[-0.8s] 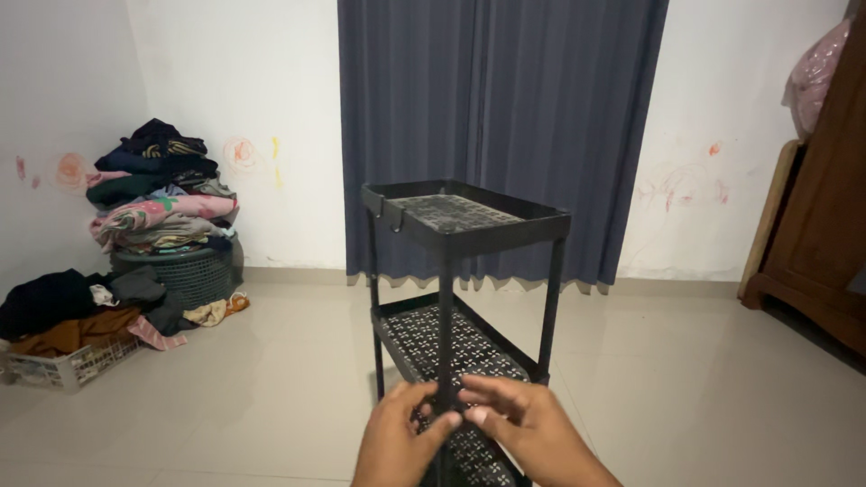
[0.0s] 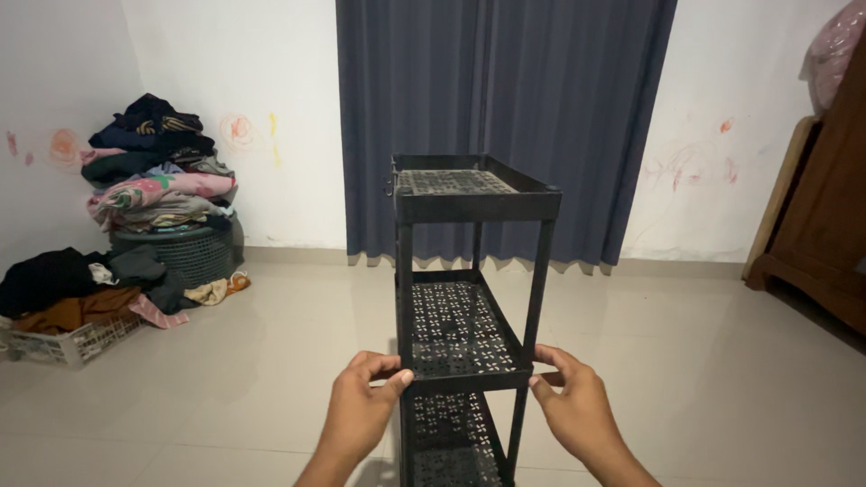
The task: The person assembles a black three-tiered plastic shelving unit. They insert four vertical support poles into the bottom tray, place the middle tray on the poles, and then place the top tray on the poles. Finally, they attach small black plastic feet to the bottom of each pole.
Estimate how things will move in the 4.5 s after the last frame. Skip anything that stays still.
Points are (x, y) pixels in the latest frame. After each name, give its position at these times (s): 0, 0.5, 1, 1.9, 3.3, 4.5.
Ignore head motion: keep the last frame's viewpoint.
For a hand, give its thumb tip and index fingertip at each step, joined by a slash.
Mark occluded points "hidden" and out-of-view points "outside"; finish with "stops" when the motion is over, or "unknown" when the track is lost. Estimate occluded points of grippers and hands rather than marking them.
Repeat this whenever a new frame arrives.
black plastic tiered shelving unit: (463, 338) (430, 337) (431, 329) (461, 334) (436, 343) (421, 337)
left hand: (407, 373)/(400, 364) (376, 355)/(350, 333) (428, 375)/(410, 364) (367, 339)/(367, 332) (455, 394)/(440, 383) (410, 358)/(395, 345)
right hand: (533, 379)/(530, 349) (477, 416)/(464, 372) (449, 439)/(446, 365) (558, 379)/(578, 329) (533, 362)/(529, 337) (435, 438)/(409, 369)

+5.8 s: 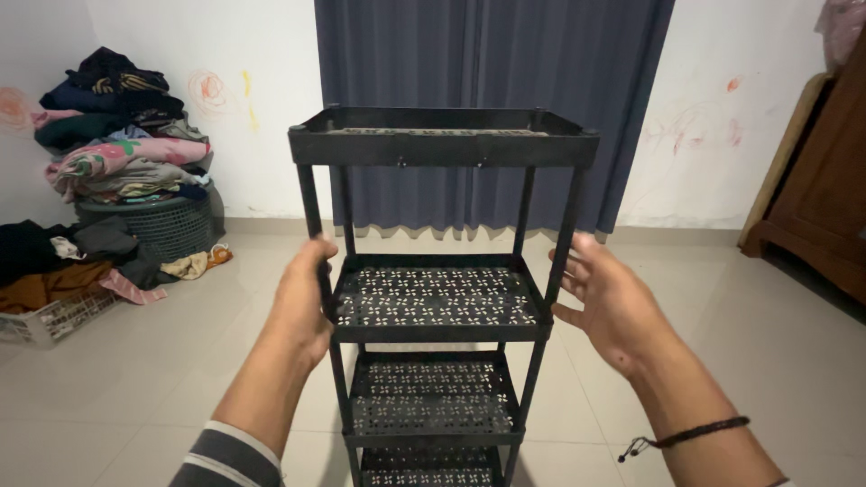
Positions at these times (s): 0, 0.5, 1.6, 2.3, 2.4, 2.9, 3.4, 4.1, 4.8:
left hand: (322, 236)/(339, 251) (276, 227)/(324, 266) (254, 247)/(288, 252) (332, 309)/(347, 297) (338, 313)/(347, 295) (348, 309)/(344, 293) (344, 308)/(336, 294) (344, 302)/(320, 285) (278, 262)/(249, 125)
right hand: (586, 240)/(565, 240) (625, 202)/(563, 246) (639, 247)/(584, 257) (550, 302)/(546, 283) (545, 305)/(541, 288) (533, 319)/(545, 289) (544, 309)/(544, 293) (561, 304)/(572, 288) outside/(798, 173)

